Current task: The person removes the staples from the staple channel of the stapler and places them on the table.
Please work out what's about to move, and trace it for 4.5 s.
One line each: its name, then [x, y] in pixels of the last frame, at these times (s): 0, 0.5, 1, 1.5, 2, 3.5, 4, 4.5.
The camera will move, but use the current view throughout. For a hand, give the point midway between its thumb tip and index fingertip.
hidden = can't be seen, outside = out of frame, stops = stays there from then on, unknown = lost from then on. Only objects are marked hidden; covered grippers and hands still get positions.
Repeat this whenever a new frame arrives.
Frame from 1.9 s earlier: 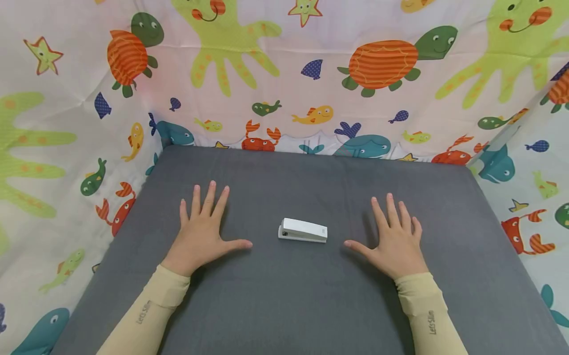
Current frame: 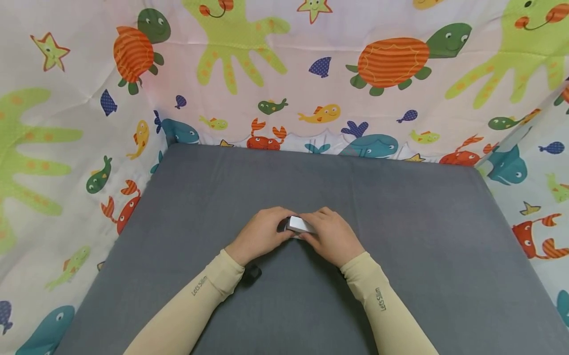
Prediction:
white stapler: [303, 227] [302, 226] [303, 226] [306, 225] [313, 226] [329, 230] stops
right hand: [301, 225] [302, 225] [304, 224] [307, 222] [319, 219] [355, 225] [363, 226] [365, 226]

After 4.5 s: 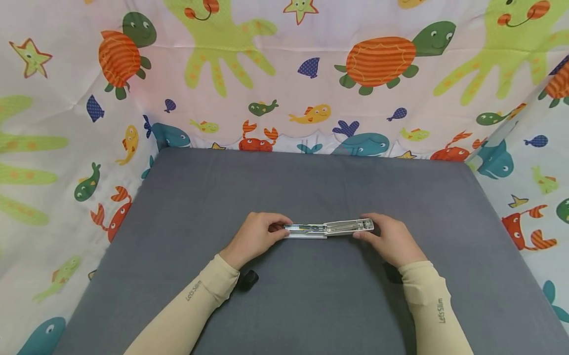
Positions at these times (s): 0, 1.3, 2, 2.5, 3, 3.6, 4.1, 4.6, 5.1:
white stapler: [327, 230] [349, 227] [345, 227] [343, 227] [341, 227] [342, 227] [342, 226] [342, 226] [323, 230]
silver strip of staples: [294, 227] [294, 227] [294, 227] [290, 227] [289, 227] [288, 226] [289, 227] [290, 226] [331, 218]
right hand: [358, 225] [303, 226] [301, 230] [299, 228] [297, 227] [298, 231] [299, 228] [299, 225] [340, 216]

